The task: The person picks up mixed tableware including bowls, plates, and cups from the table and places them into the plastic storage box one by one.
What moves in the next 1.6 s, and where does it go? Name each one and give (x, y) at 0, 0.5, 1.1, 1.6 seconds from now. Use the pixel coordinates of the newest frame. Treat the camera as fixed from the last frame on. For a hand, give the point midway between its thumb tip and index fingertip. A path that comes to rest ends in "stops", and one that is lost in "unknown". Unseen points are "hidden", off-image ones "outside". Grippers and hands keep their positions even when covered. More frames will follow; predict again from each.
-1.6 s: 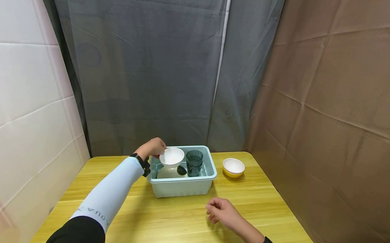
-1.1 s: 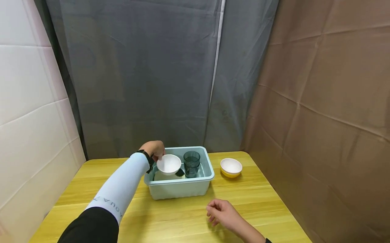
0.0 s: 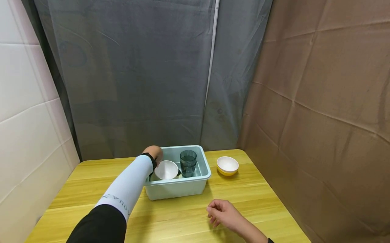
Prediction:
left hand: (160, 166) (162, 165) (167, 157) (165, 162)

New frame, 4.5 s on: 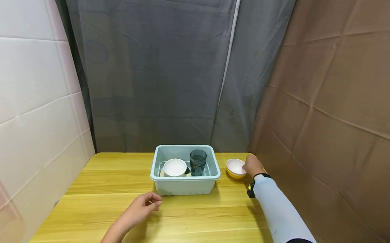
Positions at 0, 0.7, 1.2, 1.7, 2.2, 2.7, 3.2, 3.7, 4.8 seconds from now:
white bowl: (236, 167) (237, 166) (236, 166) (237, 165) (240, 162) (244, 164) (237, 171) (215, 183) (181, 200)
left hand: (166, 202) (165, 203) (164, 203) (163, 203) (161, 202) (160, 199) (157, 197) (161, 196) (174, 192)
right hand: (250, 167) (251, 165) (250, 164) (249, 161) (253, 156) (257, 160) (249, 167) (226, 177) (196, 193)

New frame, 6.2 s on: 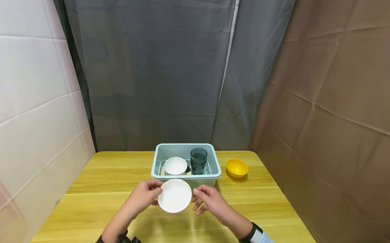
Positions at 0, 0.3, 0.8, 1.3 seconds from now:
white bowl: (175, 196) (172, 176) (174, 155) (176, 155)
left hand: (170, 188) (166, 170) (168, 151) (172, 150)
right hand: (197, 193) (203, 198) (206, 203) (208, 205)

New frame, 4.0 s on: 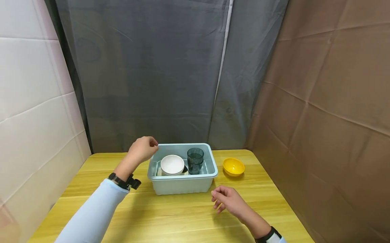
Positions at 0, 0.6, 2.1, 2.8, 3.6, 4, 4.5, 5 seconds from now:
yellow bowl: (233, 167) (233, 167) (233, 167) (234, 167) (240, 169) (244, 175) (241, 184) (222, 189)

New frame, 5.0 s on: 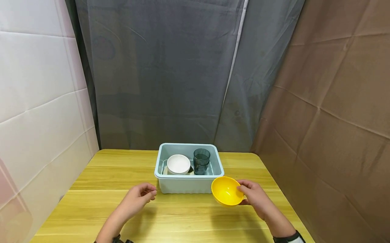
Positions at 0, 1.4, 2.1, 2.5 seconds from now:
yellow bowl: (228, 191) (185, 198) (178, 172) (179, 153)
left hand: (161, 192) (178, 192) (171, 167) (173, 149)
right hand: (239, 186) (198, 192) (207, 196) (208, 201)

